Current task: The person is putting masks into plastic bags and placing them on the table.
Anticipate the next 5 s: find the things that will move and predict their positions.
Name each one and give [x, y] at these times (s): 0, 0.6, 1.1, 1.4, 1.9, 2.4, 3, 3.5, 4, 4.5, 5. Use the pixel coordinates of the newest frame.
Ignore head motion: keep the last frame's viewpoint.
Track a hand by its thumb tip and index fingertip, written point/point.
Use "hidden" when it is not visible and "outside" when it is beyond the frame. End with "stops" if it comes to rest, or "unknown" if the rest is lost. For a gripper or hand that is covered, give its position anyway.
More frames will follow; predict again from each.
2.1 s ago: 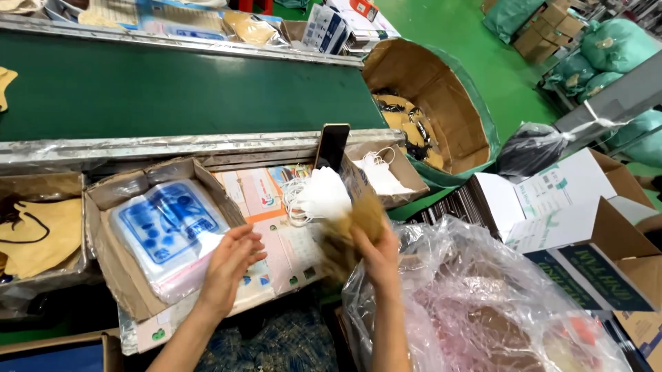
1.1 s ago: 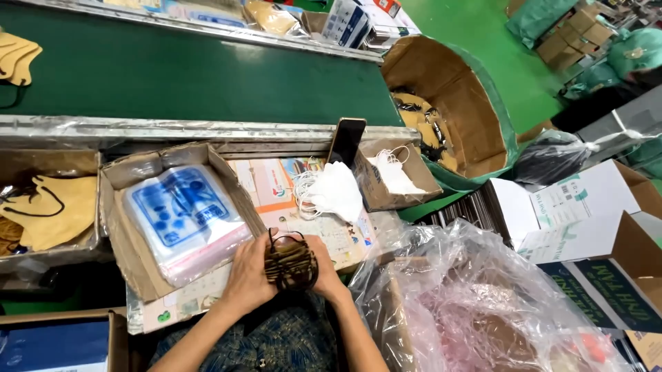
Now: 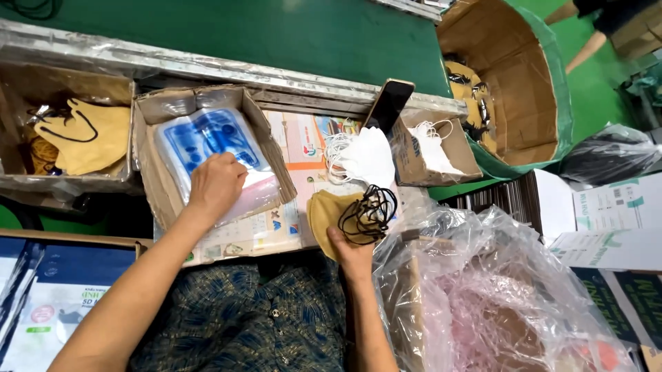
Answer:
stack of tan masks with black loops: [341, 219] [309, 205] [341, 214] [342, 225] [320, 252] [328, 258] [336, 277] [342, 263] [349, 257] [357, 276] [368, 269]
clear plastic bag: [215, 160] [256, 185] [328, 221] [338, 240] [324, 253] [331, 255] [338, 272] [338, 260] [349, 250] [353, 268] [364, 260]
left hand: [243, 173]/[242, 175] [281, 171]/[281, 168] [335, 229]/[345, 202] [335, 237]/[352, 193] [334, 243]/[346, 217] [346, 236]/[357, 212] [355, 249]/[365, 214] [353, 243]/[356, 200] [364, 236]/[372, 195] [342, 227]/[363, 219] [375, 229]/[363, 217]
right hand: [331, 231]/[339, 219] [303, 214]/[308, 201] [352, 218]/[358, 208] [356, 245]/[368, 234] [349, 256]/[355, 241] [362, 244]/[365, 229] [376, 223]/[381, 213] [558, 290]/[560, 292] [439, 274]/[462, 239] [416, 258]/[407, 238] [416, 260]/[440, 263]

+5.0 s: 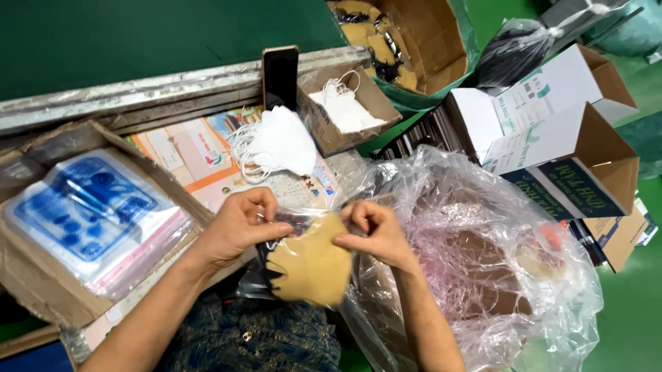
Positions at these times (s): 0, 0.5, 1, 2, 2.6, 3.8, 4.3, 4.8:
stack of tan masks with black loops: [309, 261] [327, 7] hidden hidden hidden hidden hidden hidden
clear plastic bag: [300, 255] [330, 8] hidden hidden hidden hidden hidden hidden
stack of tan masks with black loops: hidden hidden hidden outside [183, 189] [249, 241] [242, 240] [245, 246]
clear plastic bag: hidden hidden hidden [78, 239] [78, 239] [78, 239] [78, 239] [71, 259]
left hand: [287, 228]/[272, 221] [196, 185]/[192, 154] [159, 206]/[158, 183] outside [156, 194]/[172, 161] [247, 252]/[223, 210] [194, 241]/[187, 226] [110, 212]/[107, 217]
right hand: [343, 238]/[365, 230] [385, 95]/[393, 89] [484, 233]/[485, 216] [243, 221]/[250, 216] [198, 184]/[205, 114] [245, 242]/[243, 219] [243, 257]/[234, 245] [241, 268]/[244, 241]

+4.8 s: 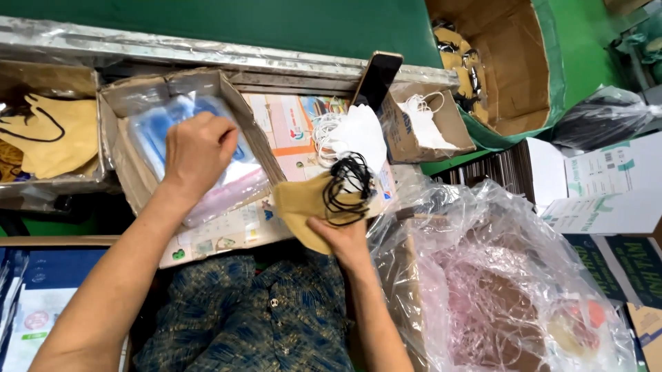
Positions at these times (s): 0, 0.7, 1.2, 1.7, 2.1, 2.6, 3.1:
stack of tan masks with black loops: [321, 205] [343, 203] [352, 203] [330, 233] [350, 248] [354, 237] [359, 240]
clear plastic bag: [194, 155] [328, 185] [343, 211] [329, 230] [348, 240] [350, 231] [356, 232]
left hand: [235, 130]/[231, 132] [333, 213]/[348, 177] [339, 223]/[345, 206] [342, 211]/[355, 189] [353, 219]/[364, 180] [355, 218]/[360, 181] [359, 218]/[371, 187]
right hand: [312, 222]/[320, 201] [361, 199]/[367, 177] [359, 225]/[365, 207] [349, 237]/[350, 223] [374, 189]/[377, 177] [497, 287]/[502, 280] [394, 227]/[385, 208]

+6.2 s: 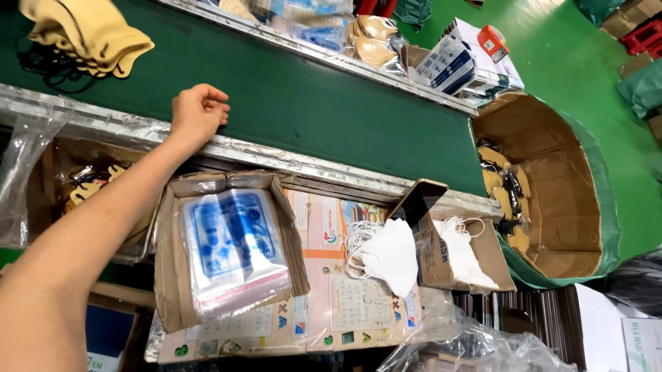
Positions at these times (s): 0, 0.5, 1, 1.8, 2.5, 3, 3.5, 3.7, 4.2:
stack of tan masks with black loops: [91, 43] [91, 43] [159, 46] [429, 312] [344, 336] [348, 312] [339, 349] [352, 353] [374, 326]
clear plastic bag: [234, 251] [234, 251] [234, 251] [234, 251] [234, 251] [234, 251] [234, 251] [234, 251] [247, 244]
left hand: [221, 106]/[225, 99] [213, 105]/[213, 79] [188, 74]/[176, 37] [319, 275]/[324, 239] [315, 329]/[325, 280] [343, 330]/[337, 267] [294, 327]/[338, 298] [320, 335]/[358, 305] [263, 250]/[263, 248]

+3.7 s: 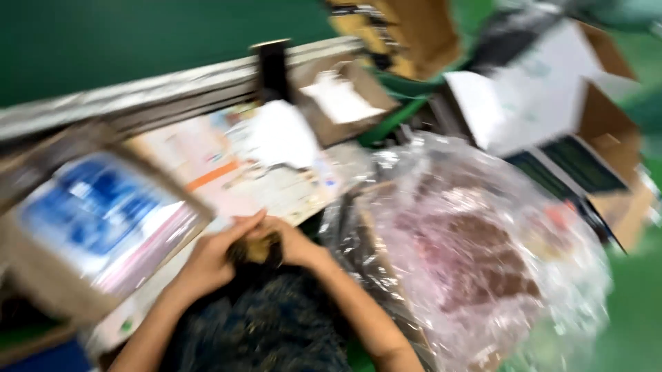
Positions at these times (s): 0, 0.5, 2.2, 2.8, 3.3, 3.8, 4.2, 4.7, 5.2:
stack of tan masks with black loops: [255, 249] [278, 215] hidden hidden [279, 238] [314, 258] [309, 251] [312, 235] [316, 250]
clear plastic bag: [98, 222] [121, 228] hidden hidden [281, 231] [309, 248] [300, 245] [303, 230] [307, 244]
left hand: [242, 254]/[256, 210] [148, 223]/[147, 222] unknown
right hand: [252, 253]/[242, 218] [267, 231]/[273, 219] [281, 225]/[282, 221] [275, 199]/[271, 189] [306, 214]/[303, 202] [320, 191]/[321, 176] [480, 191]/[482, 186] [420, 218]/[427, 186] [352, 216]/[337, 200]

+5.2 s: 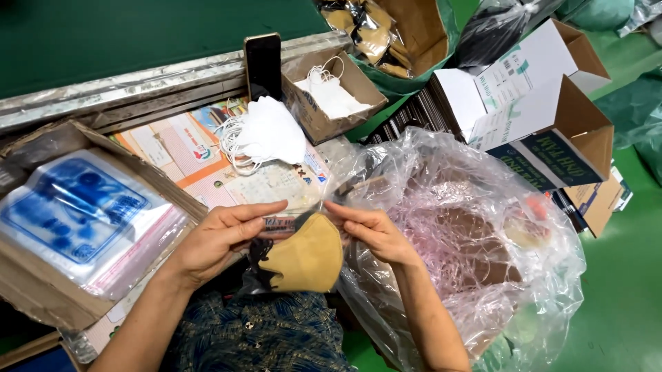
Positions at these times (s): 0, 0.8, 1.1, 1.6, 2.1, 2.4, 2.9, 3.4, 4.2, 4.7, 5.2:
stack of tan masks with black loops: [303, 255] [358, 9] [377, 47] [377, 47] [377, 47] [377, 47] [377, 47] [377, 47] [377, 47] hidden hidden
clear plastic bag: [294, 249] [361, 11] [377, 47] [377, 47] [377, 47] [377, 47] [377, 47] [377, 47] [377, 47] hidden hidden
stack of tan masks with black loops: hidden hidden outside outside outside outside outside [307, 224] [260, 219] [266, 262] [263, 216]
left hand: [261, 222]/[284, 208] [145, 151]/[139, 128] [128, 133]/[126, 118] outside outside outside outside [174, 196]/[186, 173] [268, 231]/[232, 188] [251, 261]/[274, 220] [141, 209]/[142, 207]
right hand: [346, 225]/[331, 209] [379, 87]/[389, 66] [254, 130]/[251, 121] [218, 174]/[215, 172] [219, 178]/[214, 175] [216, 177]/[212, 176] [219, 156]/[221, 144] [303, 198]/[286, 173] [266, 217]/[265, 189] [251, 243]/[244, 195] [261, 227]/[266, 216]

